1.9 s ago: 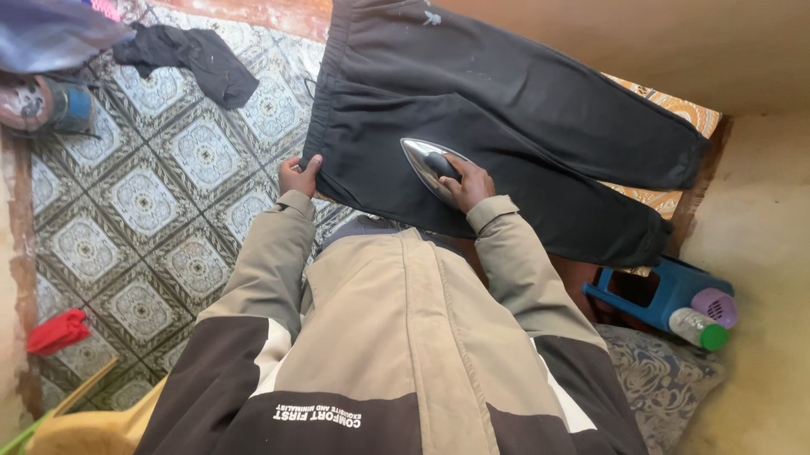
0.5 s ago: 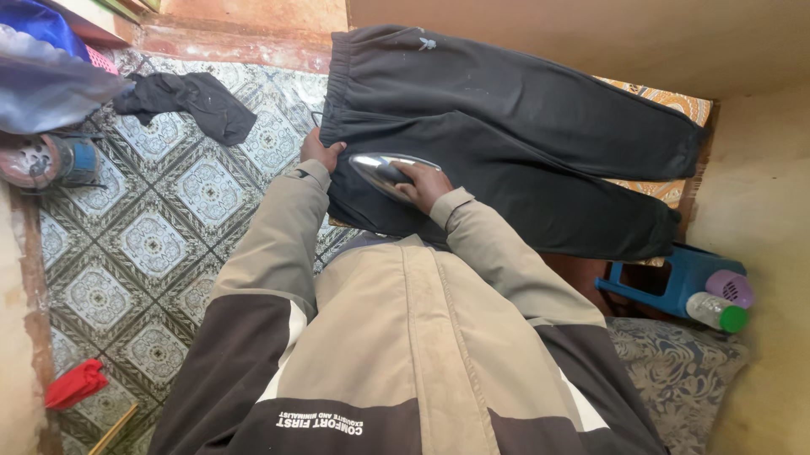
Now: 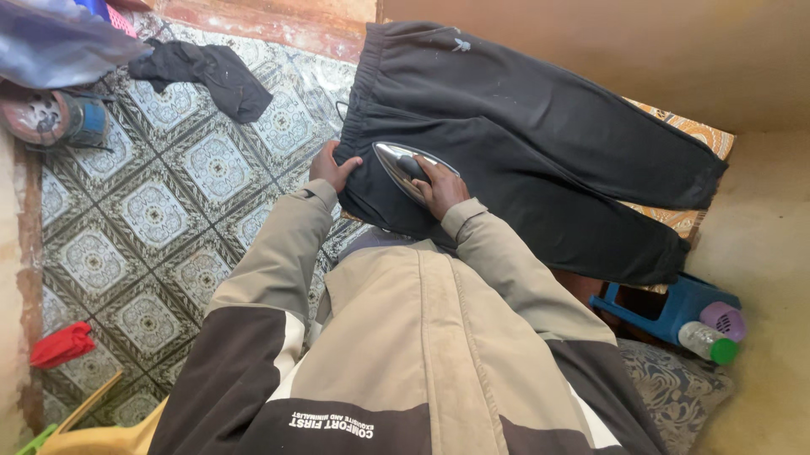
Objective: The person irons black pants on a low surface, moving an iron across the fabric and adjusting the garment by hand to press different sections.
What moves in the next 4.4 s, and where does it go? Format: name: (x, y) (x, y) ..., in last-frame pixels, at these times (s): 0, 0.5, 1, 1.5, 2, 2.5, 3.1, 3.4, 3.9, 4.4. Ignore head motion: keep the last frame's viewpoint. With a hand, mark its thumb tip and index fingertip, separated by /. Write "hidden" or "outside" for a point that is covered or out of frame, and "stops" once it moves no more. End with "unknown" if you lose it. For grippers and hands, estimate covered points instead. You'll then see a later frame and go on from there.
silver clothes iron: (410, 169) (403, 176) (419, 191) (476, 191) (522, 187) (525, 165) (525, 151) (562, 175) (545, 188) (547, 199)
black sweatpants: (506, 142) (506, 134) (522, 125) stops
left hand: (359, 155)/(337, 139) (355, 156)/(337, 145) (355, 155)/(334, 128) (418, 196)/(419, 156) (419, 204)/(419, 149) (460, 175)/(471, 130) (459, 156)/(478, 96) (461, 156)/(481, 96) (466, 156)/(487, 95) (481, 164)/(494, 102)
right hand: (413, 181)/(413, 154) (414, 196)/(406, 169) (429, 210)/(424, 183) (477, 207)/(484, 184) (522, 198)/(536, 178) (528, 173)/(543, 158) (524, 162)/(539, 145) (564, 184)/(579, 172) (545, 200)/(556, 202) (548, 197)/(547, 197)

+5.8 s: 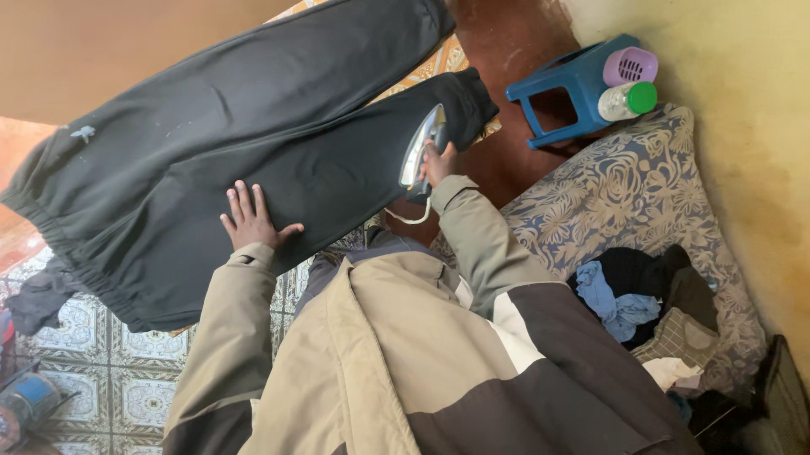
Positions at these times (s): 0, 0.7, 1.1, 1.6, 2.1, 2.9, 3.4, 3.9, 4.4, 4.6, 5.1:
silver clothes iron: (425, 152) (439, 122) (441, 130) (401, 136) (360, 160) (345, 163) (304, 182) (277, 200) (301, 181) (289, 210) (275, 218)
black sweatpants: (247, 152) (247, 152) (247, 152) (247, 152) (247, 152) (247, 152) (247, 152) (210, 183) (209, 178) (220, 179) (236, 183)
left hand: (303, 231)/(255, 183) (312, 231)/(256, 193) (311, 226)/(255, 189) (309, 233)/(272, 211) (311, 236)/(275, 210) (315, 240)/(262, 220) (240, 272)/(241, 275) (251, 274)/(263, 281) (265, 273)/(268, 274) (271, 272)/(280, 273) (281, 276)/(285, 275)
right hand: (427, 141)/(433, 143) (435, 124)/(442, 122) (437, 129)/(444, 122) (397, 139)/(404, 138) (375, 171)/(371, 151) (355, 167)/(348, 142) (312, 185)/(301, 161) (288, 203)/(276, 182) (311, 190)/(304, 164) (300, 215)/(288, 190) (282, 225)/(271, 201)

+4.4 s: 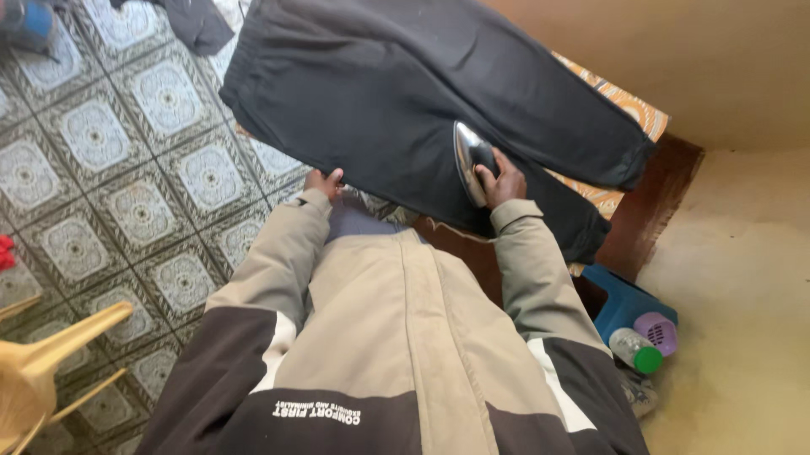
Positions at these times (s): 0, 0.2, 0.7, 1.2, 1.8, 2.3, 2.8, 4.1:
silver clothes iron: (475, 158) (446, 162) (431, 155) (460, 159) (427, 157) (428, 150) (408, 152) (407, 147)
black sweatpants: (424, 82) (424, 90) (433, 104) (445, 102) (457, 108) (469, 115) (475, 122) (489, 125)
left hand: (345, 170)/(342, 172) (345, 173)/(345, 180) (352, 185)/(351, 187) (328, 164)/(328, 167) (286, 131)/(285, 136) (297, 141)/(291, 142) (301, 118)/(277, 105) (340, 118)/(323, 98)
right hand: (474, 170)/(490, 152) (449, 174)/(462, 153) (431, 164)/(443, 144) (460, 168)/(473, 147) (430, 168)/(442, 147) (431, 162)/(447, 141) (411, 164)/(423, 142) (406, 158)/(415, 133)

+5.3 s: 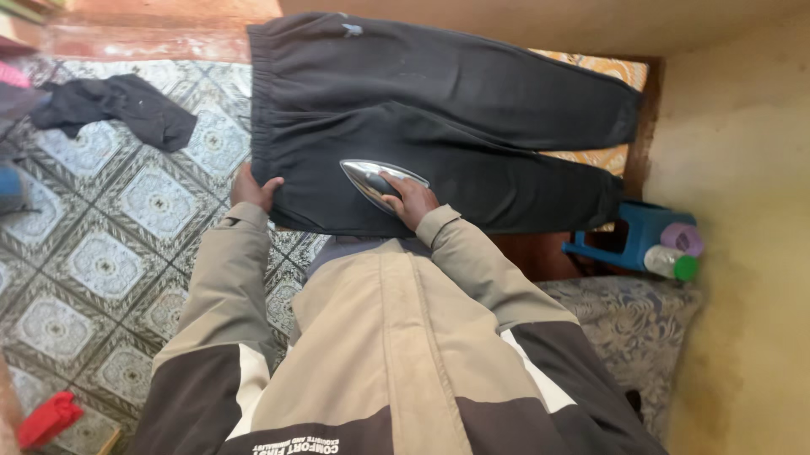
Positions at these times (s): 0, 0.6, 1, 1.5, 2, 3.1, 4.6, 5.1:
silver clothes iron: (377, 183) (435, 177) (432, 154) (441, 138) (468, 163) (480, 183) (548, 180) (576, 194)
black sweatpants: (424, 126) (437, 112) (428, 109) (420, 103) (428, 111) (424, 113) (406, 111) (406, 111)
left hand: (283, 184)/(260, 172) (396, 125)/(385, 82) (396, 102)/(382, 89) (386, 100)/(374, 93) (388, 99)/(375, 91) (385, 100)/(370, 92) (456, 202)/(451, 148) (448, 204)/(442, 166)
right hand: (386, 199)/(382, 174) (442, 193)/(451, 180) (435, 167)/(449, 151) (443, 152)/(456, 137) (472, 173)/(486, 160) (478, 178)/(480, 182) (545, 179)/(547, 183) (577, 187)/(581, 187)

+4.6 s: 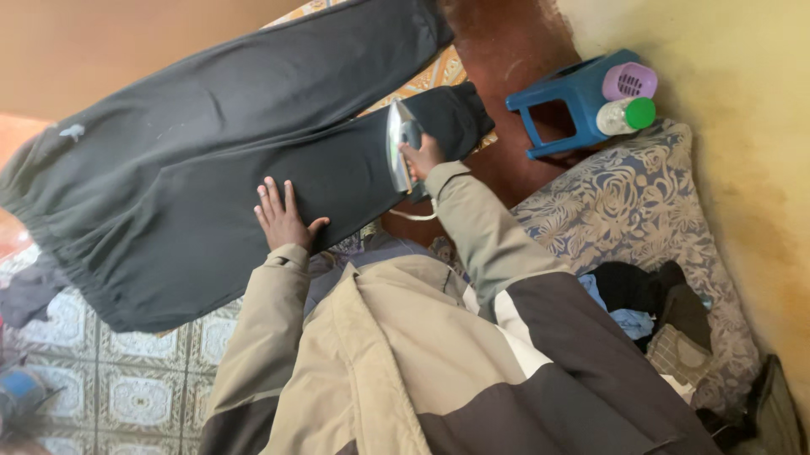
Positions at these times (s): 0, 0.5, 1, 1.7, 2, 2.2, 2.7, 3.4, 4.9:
silver clothes iron: (404, 145) (447, 135) (403, 159) (398, 143) (385, 144) (376, 167) (366, 179) (368, 159) (295, 221)
black sweatpants: (247, 152) (247, 152) (247, 152) (247, 152) (247, 152) (247, 152) (247, 161) (244, 164) (235, 180)
left hand: (329, 224)/(285, 181) (324, 229)/(291, 201) (331, 234)/(299, 206) (299, 258)/(284, 255) (270, 279)/(282, 285) (261, 278)/(275, 279) (268, 280)/(271, 276) (271, 273)/(275, 273) (273, 277)/(279, 277)
right hand: (399, 147)/(407, 147) (443, 129)/(449, 124) (408, 168)/(412, 146) (410, 148)/(406, 126) (394, 152)/(391, 126) (387, 171)/(380, 147) (384, 190)/(373, 172) (372, 161)/(370, 138) (304, 230)/(296, 208)

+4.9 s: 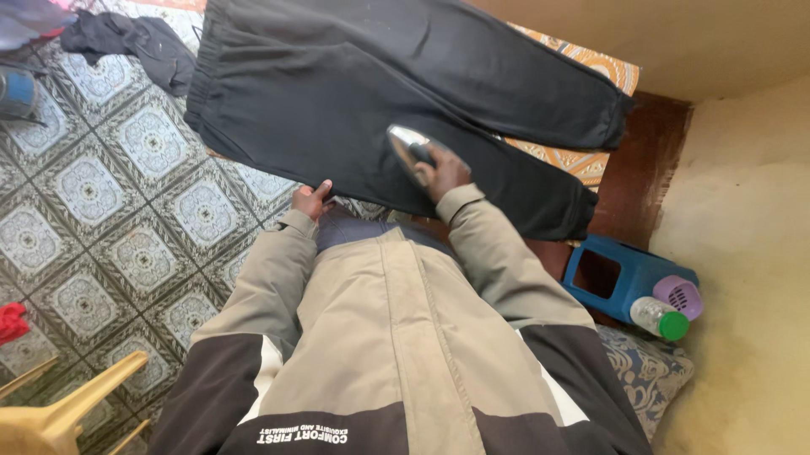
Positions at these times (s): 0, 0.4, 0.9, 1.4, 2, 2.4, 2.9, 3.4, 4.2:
silver clothes iron: (415, 153) (412, 156) (431, 159) (386, 148) (365, 156) (363, 188) (430, 216) (517, 212) (385, 87)
black sweatpants: (386, 86) (390, 89) (381, 87) (395, 101) (429, 113) (429, 113) (431, 85) (435, 90) (400, 116)
left hand: (328, 180)/(328, 185) (329, 179)/(325, 186) (324, 182)/(324, 183) (327, 191)/(331, 197) (321, 198)/(324, 207) (286, 124)/(289, 138) (393, 84)/(391, 51) (373, 138)/(384, 124) (365, 173)/(350, 123)
right hand: (415, 165)/(424, 145) (417, 165)/(426, 143) (434, 165)/(446, 144) (388, 158)/(397, 132) (368, 171)/(375, 143) (364, 202)/(370, 176) (426, 226)/(446, 216) (520, 222)/(536, 218) (388, 92)/(392, 67)

